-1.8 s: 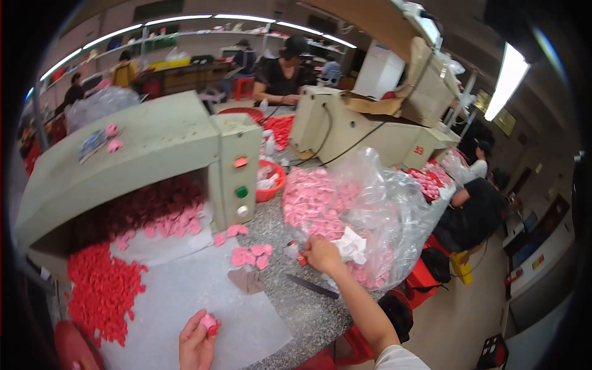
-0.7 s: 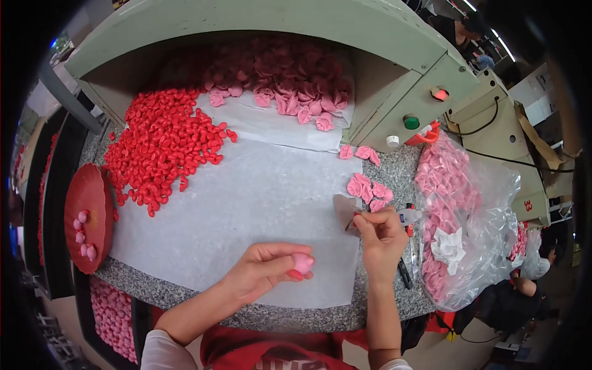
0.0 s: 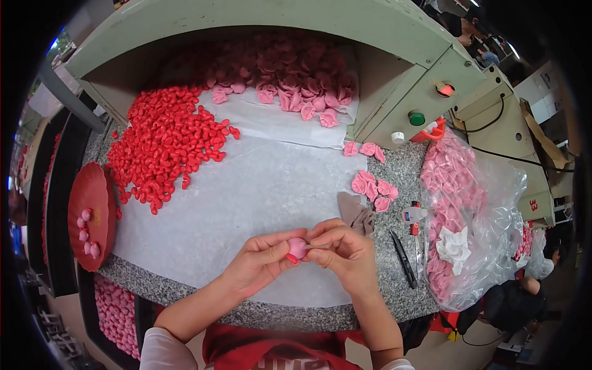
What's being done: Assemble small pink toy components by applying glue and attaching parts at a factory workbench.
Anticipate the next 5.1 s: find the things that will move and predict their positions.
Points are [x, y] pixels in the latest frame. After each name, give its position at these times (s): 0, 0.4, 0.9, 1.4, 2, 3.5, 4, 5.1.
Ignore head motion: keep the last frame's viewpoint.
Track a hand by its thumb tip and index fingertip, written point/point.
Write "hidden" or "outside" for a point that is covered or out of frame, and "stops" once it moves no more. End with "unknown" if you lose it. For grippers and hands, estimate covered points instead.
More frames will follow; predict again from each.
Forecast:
small red-backed sanding piece: [316, 246] [354, 219] [325, 236] [325, 237] [325, 238] [383, 181] [384, 165] [384, 165]
left hand: [285, 244]/[303, 231] [290, 252]/[304, 236] [289, 247]/[301, 230] [290, 252]/[305, 238] [287, 249]/[301, 231] [294, 249]/[294, 223] [296, 258]/[298, 226] [286, 250]/[295, 220]
right hand: [309, 251]/[314, 238] [354, 217]/[359, 213] [325, 237]/[330, 229] [317, 243]/[324, 243] [325, 237]/[331, 231] [382, 198]/[399, 179] [303, 257]/[304, 237] [299, 253]/[303, 234]

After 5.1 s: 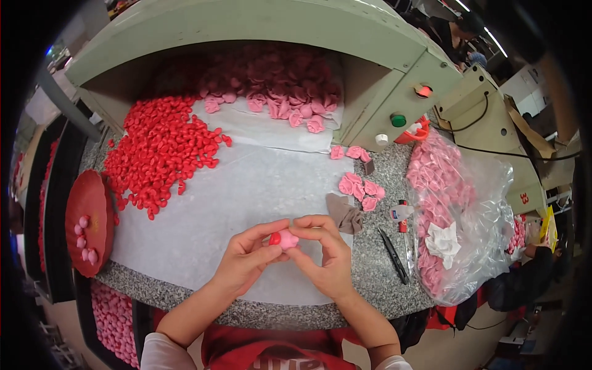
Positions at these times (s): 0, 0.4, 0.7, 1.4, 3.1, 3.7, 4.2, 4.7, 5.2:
pink toy figure with red feet: [285, 240] [277, 239] [286, 244] [290, 248] hidden hidden hidden [297, 268] [265, 226]
left hand: [278, 249]/[285, 220] [275, 242]/[283, 218] [279, 245]/[292, 219] [285, 254]/[292, 229] [321, 284]/[333, 273] [342, 323]/[356, 318] [286, 311]/[308, 309] [279, 262]/[294, 235] [269, 238]/[266, 207]

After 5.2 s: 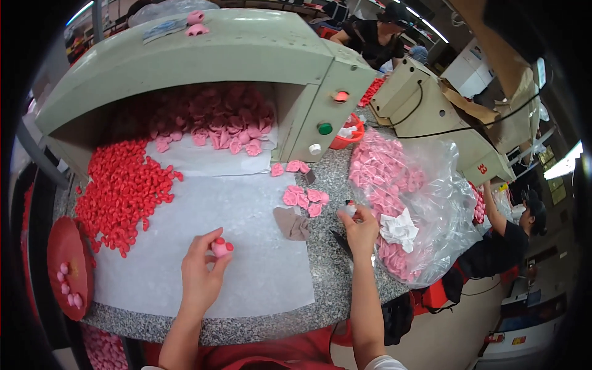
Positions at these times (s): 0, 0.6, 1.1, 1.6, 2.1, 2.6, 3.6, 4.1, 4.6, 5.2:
pink toy figure with red feet: [221, 247] [212, 235] [212, 235] [212, 235] [212, 235] [212, 235] [226, 237] [234, 247] [234, 247] [229, 247]
small glue bottle: [349, 210] [322, 255] [315, 271] [319, 283] [314, 294] [322, 302] [284, 238] [299, 231] [308, 245] [309, 251]
gray-brown cloth: [291, 224] [299, 221] [317, 240] [289, 225] [302, 256] [292, 221] [309, 217] stops
left hand: [228, 257]/[219, 230] [290, 227]/[290, 219] [312, 242]/[315, 241] [286, 226]/[284, 219] [285, 248]/[296, 248] [282, 218]/[287, 214] [215, 237]/[224, 223] [226, 253]/[234, 228] [227, 252]/[233, 226] [238, 260]/[229, 235]
right hand: [341, 213]/[352, 208] [316, 265]/[320, 252] [310, 281]/[311, 267] [314, 292]/[313, 275] [310, 302]/[308, 285] [317, 310]/[314, 290] [279, 246]/[278, 230] [294, 238]/[295, 218] [304, 247]/[310, 224] [309, 256]/[314, 234]

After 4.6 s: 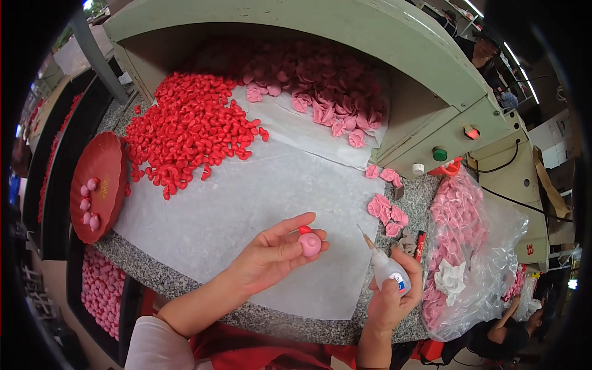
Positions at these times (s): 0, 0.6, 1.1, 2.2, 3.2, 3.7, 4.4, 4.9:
pink toy figure with red feet: [309, 242] [304, 241] [305, 240] [308, 248] [308, 248] [308, 248] [306, 251] [292, 241]
small glue bottle: [389, 273] [391, 280] [382, 294] [361, 298] [362, 297] [361, 296] [359, 300] [403, 257]
left hand: [297, 245]/[312, 216] [304, 255]/[308, 227] [303, 256]/[307, 228] [307, 262]/[308, 240] unknown
right hand: [388, 276]/[394, 248] [387, 286]/[393, 260] [361, 293]/[381, 270] [340, 299]/[355, 279] [336, 296]/[353, 279] [336, 296]/[352, 281] [335, 298]/[350, 283] [360, 260]/[372, 241]

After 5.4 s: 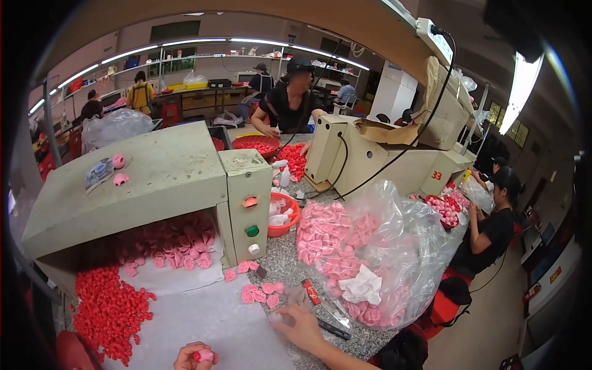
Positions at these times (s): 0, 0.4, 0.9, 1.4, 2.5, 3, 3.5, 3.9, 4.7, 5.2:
pink toy figure with red feet: [204, 356] [204, 357] [211, 355] [219, 353] [209, 358] [206, 354] [210, 354] [223, 357] [226, 358] [229, 357]
white tissue: [361, 287] [361, 287] [361, 284] [296, 324] [217, 356] [249, 332] [235, 336] stops
right hand: [274, 323]/[278, 311] [305, 315]/[303, 301] [353, 300]/[355, 296] [313, 331]/[315, 326] [229, 366]/[223, 362] [248, 345]/[246, 337] [237, 354]/[227, 343] [233, 360]/[218, 345] [232, 361]/[220, 349] [232, 359]/[223, 349]

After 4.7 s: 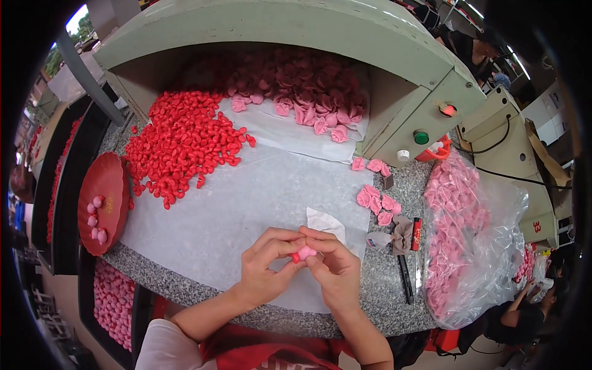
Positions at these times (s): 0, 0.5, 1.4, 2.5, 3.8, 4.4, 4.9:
small red-backed sanding piece: [388, 182] [388, 182] [388, 182] [328, 254] [329, 246] [339, 247] [317, 248]
left hand: [303, 259]/[302, 243] [300, 257]/[300, 244] [304, 269]/[296, 253] [309, 261]/[307, 235] [309, 263]/[319, 236] [303, 255]/[315, 225] [303, 251]/[315, 232]
right hand: [307, 259]/[306, 240] [308, 257]/[309, 241] [429, 248]/[432, 242] [324, 258]/[328, 242] [325, 257]/[334, 251] [333, 252]/[344, 240] [315, 256]/[323, 250]

